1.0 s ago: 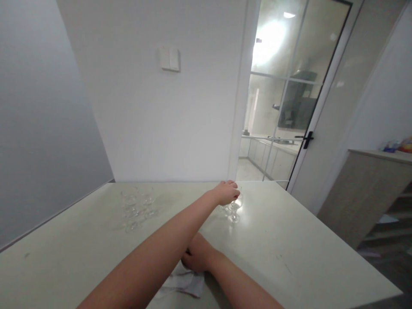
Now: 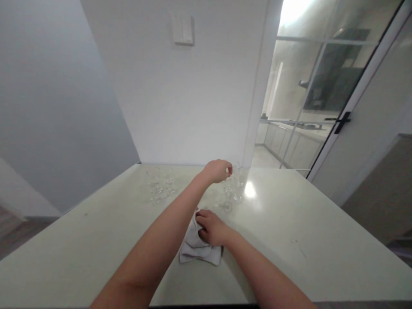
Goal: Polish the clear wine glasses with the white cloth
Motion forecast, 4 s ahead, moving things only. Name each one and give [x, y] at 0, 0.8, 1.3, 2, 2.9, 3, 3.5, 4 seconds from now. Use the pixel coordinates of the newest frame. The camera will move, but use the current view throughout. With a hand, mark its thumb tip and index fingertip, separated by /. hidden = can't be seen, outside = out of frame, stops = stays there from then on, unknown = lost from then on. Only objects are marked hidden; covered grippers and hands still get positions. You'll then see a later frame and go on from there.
white cloth: [197, 244] [199, 246] [199, 245] [218, 215] [210, 197] [211, 199] [213, 202] [217, 201]
bunch of clear wine glasses: [232, 188] hidden hidden [133, 198] stops
right hand: [200, 235]/[195, 230] [203, 237]/[195, 231] [204, 236]/[194, 230] [216, 202]/[213, 201] [213, 202]/[215, 200] [213, 203]/[215, 203] [228, 197]/[230, 193] [220, 203]/[216, 205]

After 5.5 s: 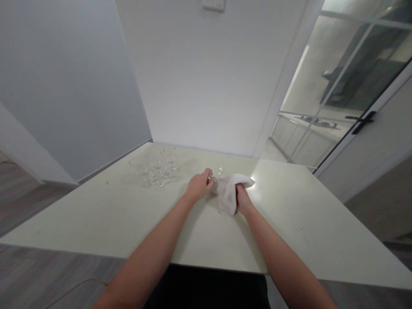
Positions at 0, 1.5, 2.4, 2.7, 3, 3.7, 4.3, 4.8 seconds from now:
white cloth: [229, 191] [229, 194] [229, 204] [233, 199] [228, 204] [224, 203] [228, 203] [229, 201]
clear wine glass: [219, 176] [227, 187] stops
left hand: [213, 180]/[212, 177] [220, 194]/[226, 180] [220, 194]/[217, 195] [223, 191]/[224, 188] [213, 174]/[216, 186] [216, 176]/[214, 187] [214, 176]/[212, 182] [221, 188]/[218, 185]
right hand: [234, 180]/[229, 181] [225, 188]/[233, 177] [223, 191]/[226, 182] [234, 179]/[233, 180] [223, 192]/[228, 180] [220, 193]/[226, 181] [226, 187]/[230, 179] [231, 181]/[229, 183]

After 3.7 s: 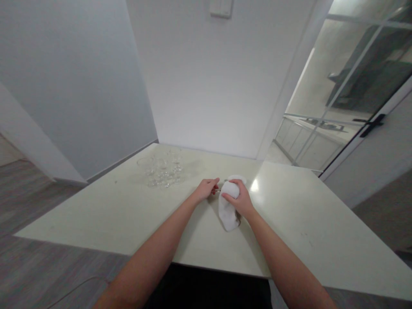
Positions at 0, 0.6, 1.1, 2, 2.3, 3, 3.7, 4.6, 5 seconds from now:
white cloth: [229, 204] [232, 205] [233, 203] [234, 203] [228, 203] [234, 198] [237, 207] [232, 207] [230, 208]
left hand: [220, 178]/[218, 188] [218, 178]/[217, 184] [225, 190]/[223, 186] [225, 189]/[222, 191] [221, 179]/[220, 189] [210, 172]/[215, 182] [218, 188]/[217, 192] [216, 174]/[216, 186] [218, 177]/[218, 188]
right hand: [225, 195]/[231, 182] [230, 188]/[235, 181] [236, 182]/[233, 185] [236, 182]/[233, 187] [225, 194]/[233, 182] [239, 181]/[230, 186] [228, 199]/[229, 198] [227, 199]/[224, 196] [227, 198]/[221, 196]

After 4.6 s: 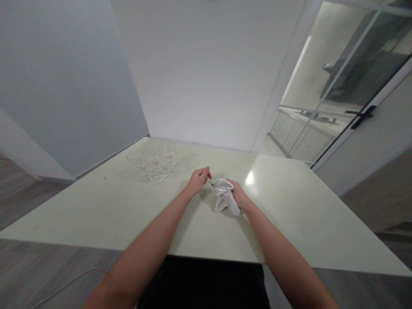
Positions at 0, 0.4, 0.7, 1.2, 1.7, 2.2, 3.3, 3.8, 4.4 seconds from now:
white cloth: [226, 199] [224, 200] [224, 202] [224, 196] [226, 202] [226, 194] [227, 190] [237, 178] [220, 188]
clear wine glass: [219, 187] [218, 189] [219, 188] [218, 190] [220, 189] [219, 192] [224, 177] [229, 174] [216, 184]
left hand: [209, 168]/[211, 179] [212, 170]/[212, 181] [208, 168]/[209, 178] [213, 172]/[212, 181] [207, 173]/[204, 182] [215, 173]/[208, 185] [212, 169]/[207, 177] [223, 179]/[224, 182] [216, 176]/[219, 177]
right hand: [221, 192]/[219, 189] [221, 190]/[216, 189] [220, 191]/[215, 189] [222, 193]/[217, 185] [220, 190]/[219, 187] [221, 191]/[218, 184] [228, 178]/[226, 175] [227, 177]/[225, 176] [215, 194]/[216, 199]

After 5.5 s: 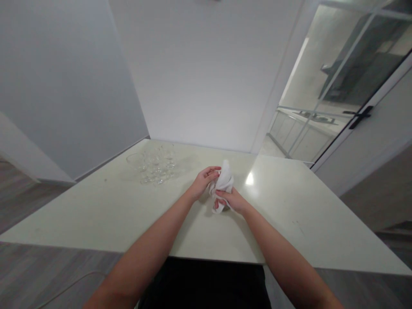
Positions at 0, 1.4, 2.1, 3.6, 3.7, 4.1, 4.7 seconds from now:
white cloth: [223, 185] [231, 182] [226, 192] hidden [218, 181] [219, 189] [220, 190]
clear wine glass: [216, 181] [205, 169] [221, 179] [260, 173] stops
left hand: [219, 175]/[220, 171] [198, 161]/[200, 158] [225, 186]/[216, 169] [272, 167]/[262, 156] [273, 166]/[261, 151] [202, 151]/[190, 143] [185, 157]/[173, 151]
right hand: [214, 193]/[218, 196] [234, 174]/[229, 174] [229, 177]/[223, 177] unknown

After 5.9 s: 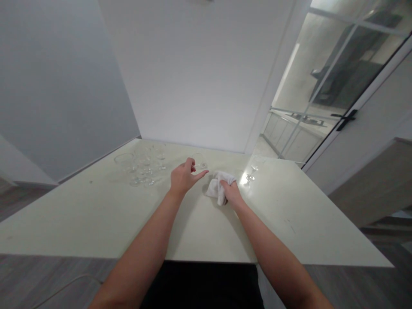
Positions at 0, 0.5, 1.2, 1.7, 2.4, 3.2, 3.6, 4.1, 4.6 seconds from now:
clear wine glass: [196, 168] [187, 163] [209, 176] [215, 178] stops
left hand: [206, 172]/[194, 166] [186, 158]/[182, 156] [207, 182]/[212, 168] [212, 186]/[216, 173] [215, 191]/[208, 189] [215, 192]/[211, 183] [217, 190]/[212, 180] [217, 190]/[214, 180] [217, 185]/[214, 180]
right hand: [221, 181]/[221, 177] [218, 180]/[217, 178] [228, 175]/[216, 172] [219, 179]/[218, 173] [215, 189]/[218, 175] [220, 178]/[220, 176] unknown

